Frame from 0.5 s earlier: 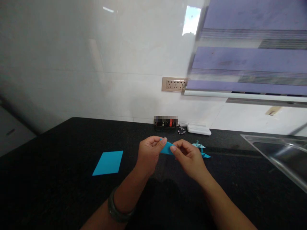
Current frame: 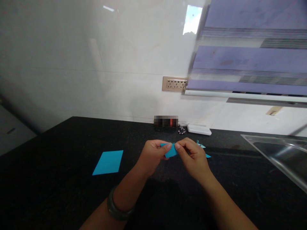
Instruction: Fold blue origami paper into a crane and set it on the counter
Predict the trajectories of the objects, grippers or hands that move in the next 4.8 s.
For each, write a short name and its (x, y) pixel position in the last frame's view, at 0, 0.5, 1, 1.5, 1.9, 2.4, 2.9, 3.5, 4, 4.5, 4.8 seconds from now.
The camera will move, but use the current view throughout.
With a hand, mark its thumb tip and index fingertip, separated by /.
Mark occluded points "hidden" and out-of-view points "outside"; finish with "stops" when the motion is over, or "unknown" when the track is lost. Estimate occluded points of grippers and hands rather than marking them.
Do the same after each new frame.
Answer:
folded blue origami paper: (170, 150) (169, 143) (175, 141) (174, 147) (171, 147) (171, 149) (170, 149) (173, 144) (173, 145) (172, 145) (170, 145)
left hand: (173, 144)/(173, 147) (167, 138)/(172, 140) (173, 141)/(179, 141) (175, 145)/(177, 145) (170, 141)/(173, 139) (172, 142)/(173, 142) (171, 143)/(172, 142) (174, 144)/(176, 139) (173, 144)/(175, 141) (168, 138)/(168, 141) (169, 139)/(168, 142)
right hand: (177, 146)/(175, 148) (173, 152)/(169, 149) (179, 146)/(176, 146) (179, 144)/(179, 141) (175, 146)/(175, 150) (175, 147)/(175, 153) (174, 147)/(173, 152) (177, 144)/(176, 150) (177, 145)/(177, 152) stops

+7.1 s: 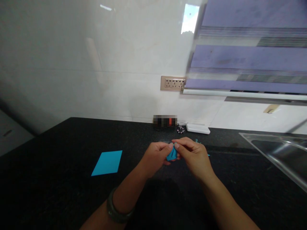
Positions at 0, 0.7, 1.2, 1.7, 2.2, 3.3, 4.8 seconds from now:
folded blue origami paper: (172, 153) (167, 144) (172, 145) (168, 139) (171, 141) (169, 150) (172, 155)
left hand: (173, 144)/(180, 153) (167, 139)/(169, 148) (169, 141)/(171, 141) (166, 139)/(166, 139) (168, 139)/(169, 141) (169, 142)/(168, 147) (174, 148)/(173, 155)
right hand: (175, 145)/(172, 143) (174, 144)/(174, 140) (175, 145)/(171, 140) (171, 148)/(172, 146) (174, 146)/(173, 150) (168, 151)/(170, 156) (174, 145)/(174, 149)

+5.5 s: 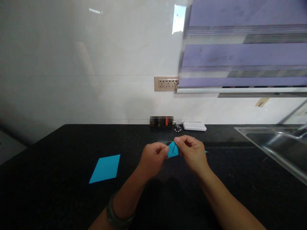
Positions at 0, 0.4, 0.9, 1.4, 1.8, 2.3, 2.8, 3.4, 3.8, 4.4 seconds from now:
folded blue origami paper: (173, 149) (169, 142) (164, 153) (172, 142) (171, 140) (170, 146) (170, 153) (171, 152) (170, 148) (170, 153)
left hand: (169, 147)/(170, 154) (167, 142)/(167, 142) (166, 143)/(166, 144) (169, 145)/(167, 149) (174, 148)/(174, 150) (169, 146)/(168, 144) (170, 149)/(166, 146) (168, 146)/(168, 148) (168, 147)/(168, 146) (170, 150)/(168, 151)
right hand: (176, 138)/(176, 144) (168, 147)/(170, 153) (166, 152)/(170, 160) (176, 139)/(176, 143) (175, 141)/(174, 145) (171, 146)/(171, 145) (171, 148)/(171, 146) (175, 149)/(172, 150) (171, 149)/(169, 147) (172, 150)/(171, 153)

